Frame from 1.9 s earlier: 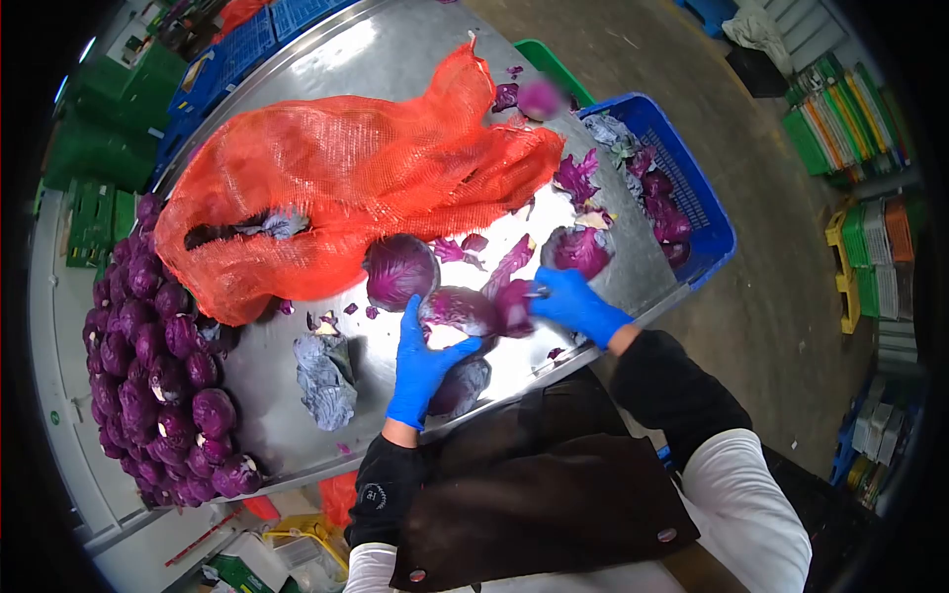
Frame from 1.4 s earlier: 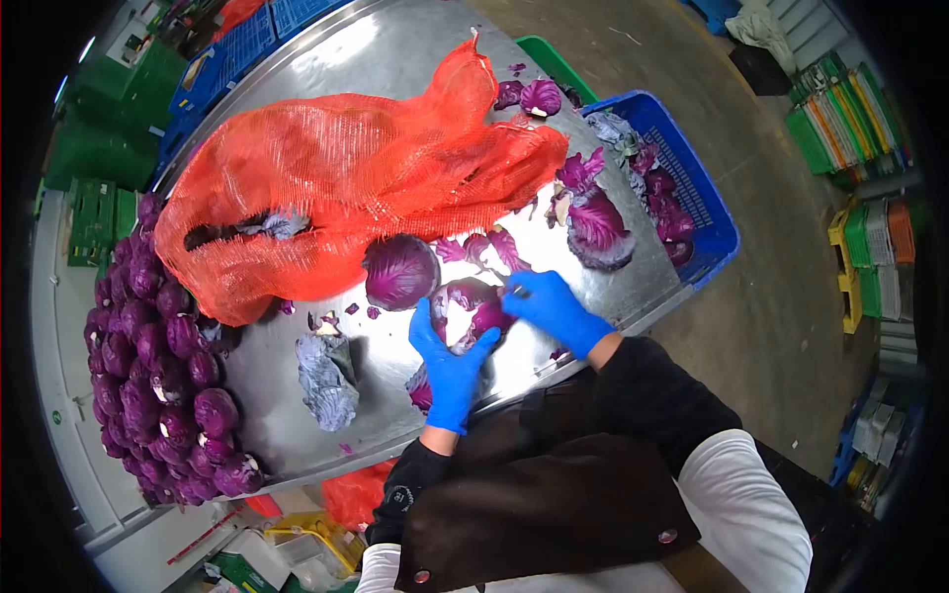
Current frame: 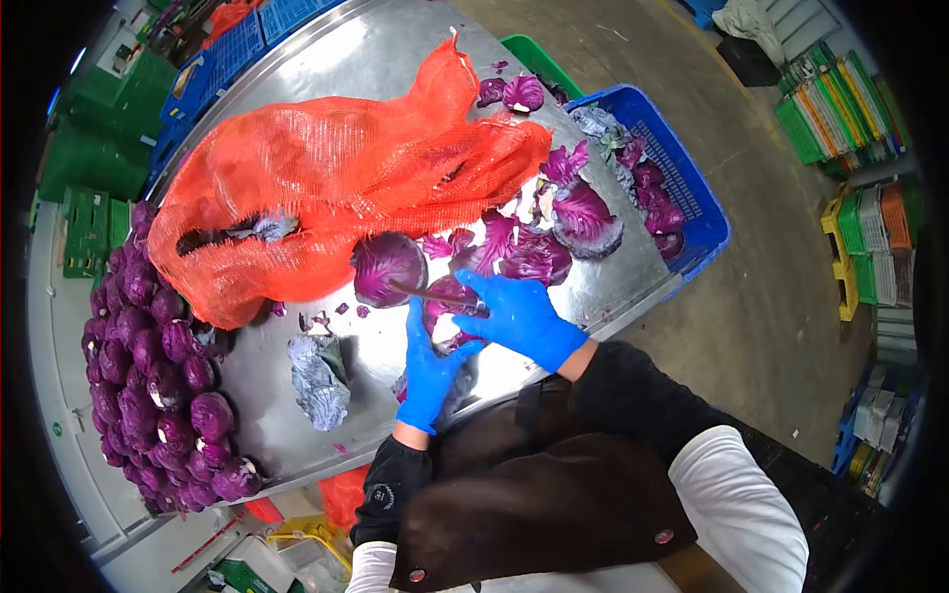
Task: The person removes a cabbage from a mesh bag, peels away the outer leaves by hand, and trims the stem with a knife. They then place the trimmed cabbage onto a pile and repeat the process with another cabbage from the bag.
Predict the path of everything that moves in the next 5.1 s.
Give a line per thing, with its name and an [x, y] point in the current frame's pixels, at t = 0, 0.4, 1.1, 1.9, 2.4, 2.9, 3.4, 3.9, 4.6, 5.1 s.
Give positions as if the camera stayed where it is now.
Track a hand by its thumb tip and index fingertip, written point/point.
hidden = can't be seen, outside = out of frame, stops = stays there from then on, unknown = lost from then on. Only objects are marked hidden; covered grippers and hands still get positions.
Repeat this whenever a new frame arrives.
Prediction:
red cabbage: [452, 311] [475, 314] [470, 301] [470, 321] [471, 320] [458, 322] [448, 313] [450, 319] [451, 327] [457, 327]
knife: [442, 298] [478, 267] [464, 299] [481, 285] [483, 289] [517, 307] [499, 299] [478, 290] [481, 268] [491, 267]
left hand: [477, 346]/[417, 298] [471, 349]/[440, 287] [499, 332]/[440, 273] [489, 356]/[434, 295] [490, 355]/[436, 295] [472, 354]/[426, 295] [476, 338]/[410, 297] [480, 349]/[415, 306] stops
right hand: [467, 307]/[477, 274] [487, 291]/[489, 260] [492, 313]/[487, 269] [478, 325]/[482, 289] [483, 317]/[487, 283] [508, 320]/[499, 295] [528, 318]/[549, 320] [465, 309]/[470, 281] [473, 304]/[475, 291] [465, 316]/[461, 278]

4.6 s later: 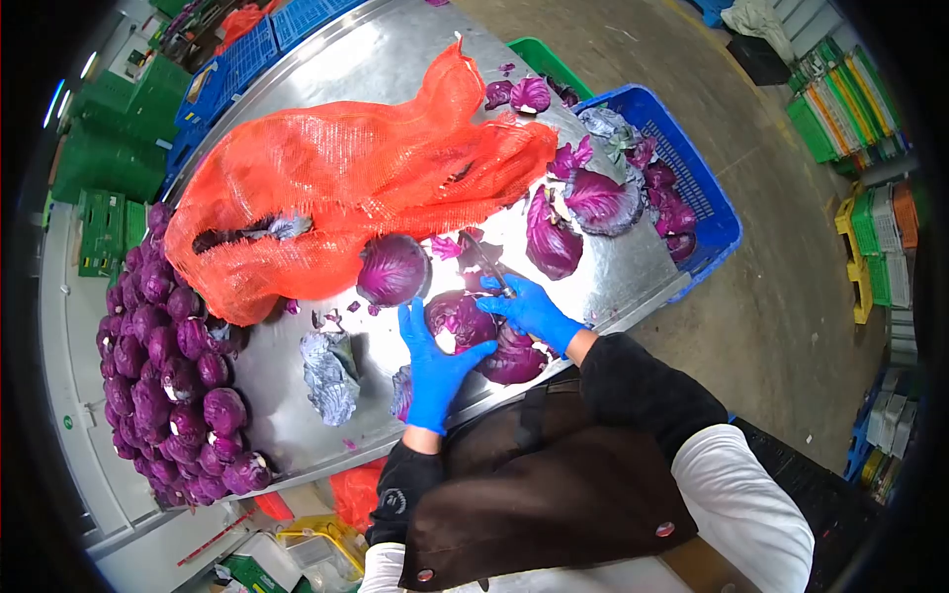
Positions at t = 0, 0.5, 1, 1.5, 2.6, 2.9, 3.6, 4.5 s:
red cabbage: [458, 325] [463, 324] [441, 336] [338, 384] [163, 319] [176, 297] hidden hidden
knife: [488, 267] [497, 266] [508, 265] [420, 345] [437, 328] [438, 314] [515, 246] [544, 193]
left hand: [490, 357]/[423, 299] [484, 352]/[425, 298] [430, 353]/[407, 318] [337, 390]/[357, 355] [156, 360]/[167, 326] [158, 317]/[166, 308] [281, 182]/[278, 185] [285, 154]/[284, 146]
right hand: [480, 302]/[482, 289] [470, 313]/[467, 276] [497, 267]/[503, 279] [429, 351]/[426, 334] [445, 357]/[439, 347] [436, 337]/[436, 328] [499, 269]/[501, 277] [528, 221]/[527, 226]

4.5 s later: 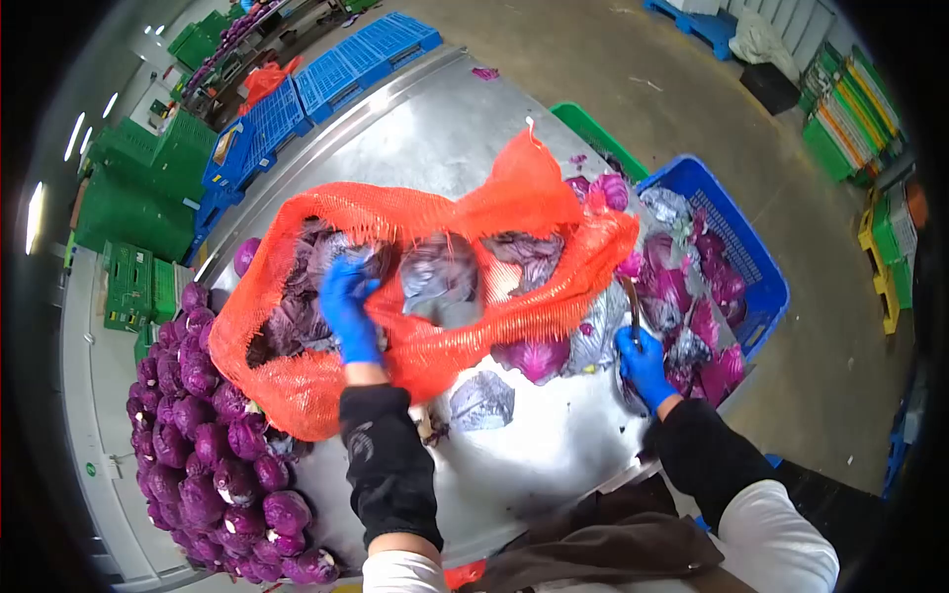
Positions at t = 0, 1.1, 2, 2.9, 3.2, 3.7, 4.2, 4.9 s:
red cabbage: [440, 277] [503, 323] [545, 442] [546, 434] [564, 442] [566, 439] [574, 422] [564, 447]
orange mesh bag: [415, 304] [418, 263] stops
knife: [633, 308] [553, 255] [602, 439] [579, 398] [598, 428] [599, 430] [599, 411] [599, 387]
left hand: [354, 272]/[350, 260] [407, 348]/[407, 300] [554, 463]/[505, 423] [556, 461]/[514, 421] [563, 458]/[528, 426] [585, 444]/[533, 414] [598, 441]/[547, 410] [591, 470]/[532, 436]
right hand: [619, 339]/[617, 342] [554, 312]/[538, 307] [599, 448]/[604, 438] [590, 425]/[590, 414] [607, 450]/[598, 406] [613, 451]/[594, 411] [605, 403]/[605, 397] [597, 401]/[591, 379]

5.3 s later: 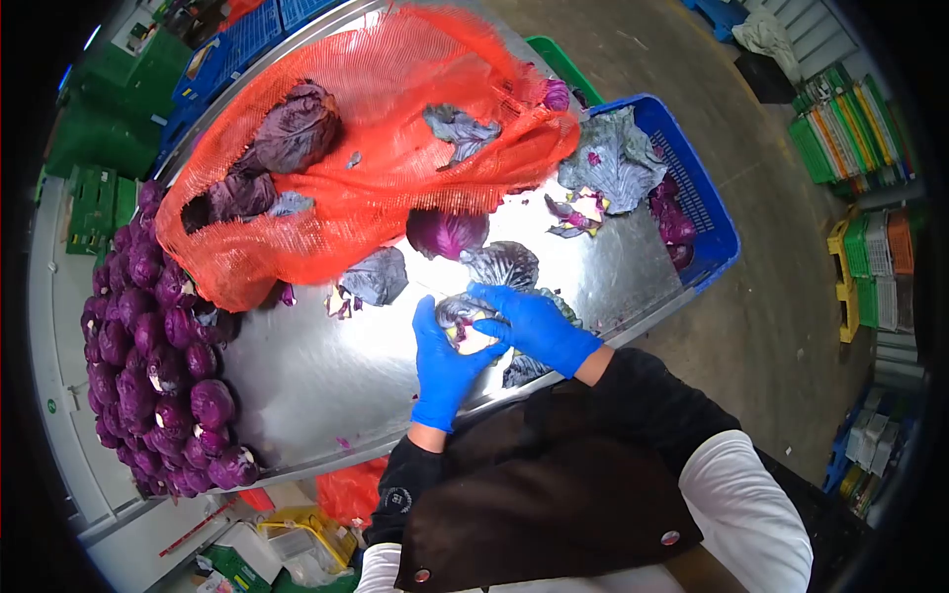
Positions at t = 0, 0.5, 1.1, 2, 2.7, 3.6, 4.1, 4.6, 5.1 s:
red cabbage: [466, 326] [453, 325] [434, 340] [465, 326] [464, 314] [482, 298] [498, 310] [483, 327] [480, 320]
knife: [488, 286] [448, 309] [536, 221] [467, 279] [453, 274] [481, 281] [489, 229] [549, 235] [502, 273]
left hand: [502, 348]/[431, 302] [486, 341]/[420, 301] [431, 367]/[399, 319] [490, 353]/[441, 299] [491, 330]/[434, 293] [515, 321]/[454, 268] [523, 340]/[464, 276] [504, 362]/[450, 297] [502, 347]/[446, 291]
right hand: [477, 331]/[474, 292] [466, 329]/[462, 300] [540, 240]/[550, 228] [480, 308]/[477, 296] [475, 293]/[474, 278] [500, 311]/[504, 260] [498, 250]/[503, 250] [537, 249]/[541, 229] [489, 299]/[493, 291]

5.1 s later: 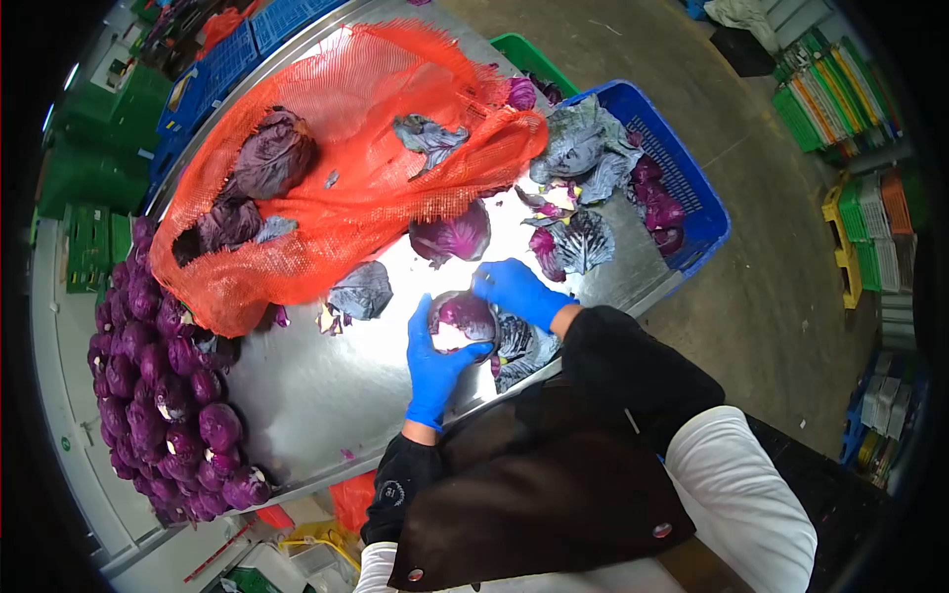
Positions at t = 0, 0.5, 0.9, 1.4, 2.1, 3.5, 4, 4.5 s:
red cabbage: [461, 325] [449, 317] [441, 315] [449, 311] [454, 330] [440, 332] [437, 333] [423, 328]
knife: [480, 276] [466, 283] [521, 281] [434, 296] [453, 259] [446, 308] [426, 315] [515, 273]
left hand: [484, 349]/[425, 299] [466, 348]/[402, 290] [461, 329]/[404, 301] [471, 329]/[417, 287] [478, 357]/[414, 309] [469, 366]/[410, 308] [453, 364]/[407, 305] [427, 362]/[395, 307]
right hand: [469, 303]/[474, 295] [459, 309]/[459, 279] [513, 289]/[526, 282] [466, 312]/[457, 271] [458, 288]/[460, 266] [451, 339]/[444, 302] [458, 334]/[438, 307] [511, 295]/[513, 280]

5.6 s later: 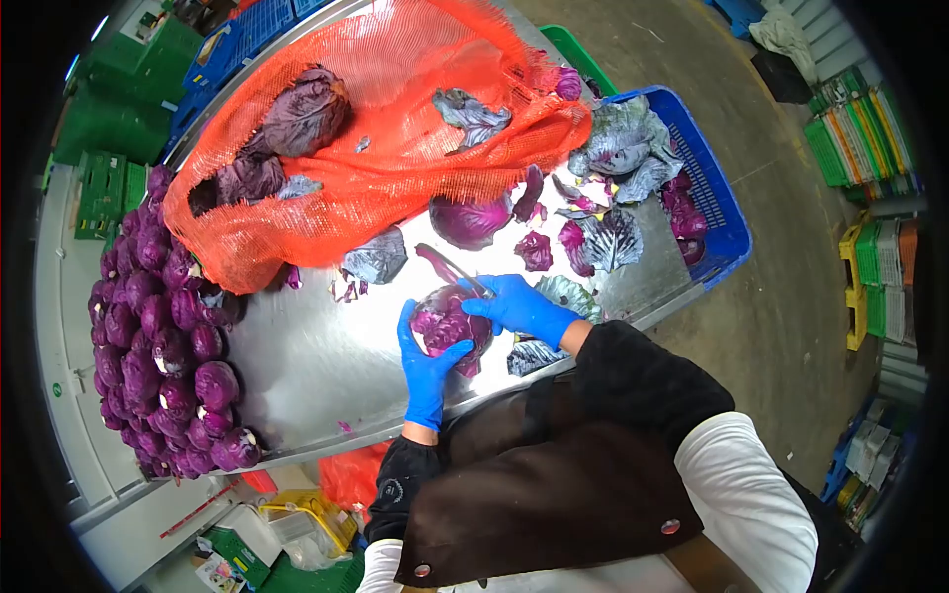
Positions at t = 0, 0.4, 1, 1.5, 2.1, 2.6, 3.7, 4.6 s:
red cabbage: [451, 323] [449, 318] [456, 321] [445, 322] [439, 316] [433, 316] [429, 321] [451, 313]
knife: [457, 271] [500, 271] [491, 268] [442, 304] [431, 307] hidden hidden [449, 263]
left hand: [468, 345]/[412, 304] [466, 345]/[411, 301] [474, 333]/[407, 305] [457, 330]/[412, 304] [417, 307]/[431, 295] [388, 308]/[426, 291] [365, 332]/[400, 297] [486, 343]/[416, 302]
right hand: [463, 306]/[461, 287] [500, 279]/[495, 267] [493, 291]/[497, 272] [471, 321]/[479, 297] [463, 332]/[455, 309] [505, 264]/[519, 214] [449, 330]/[454, 273] [463, 317]/[463, 279]

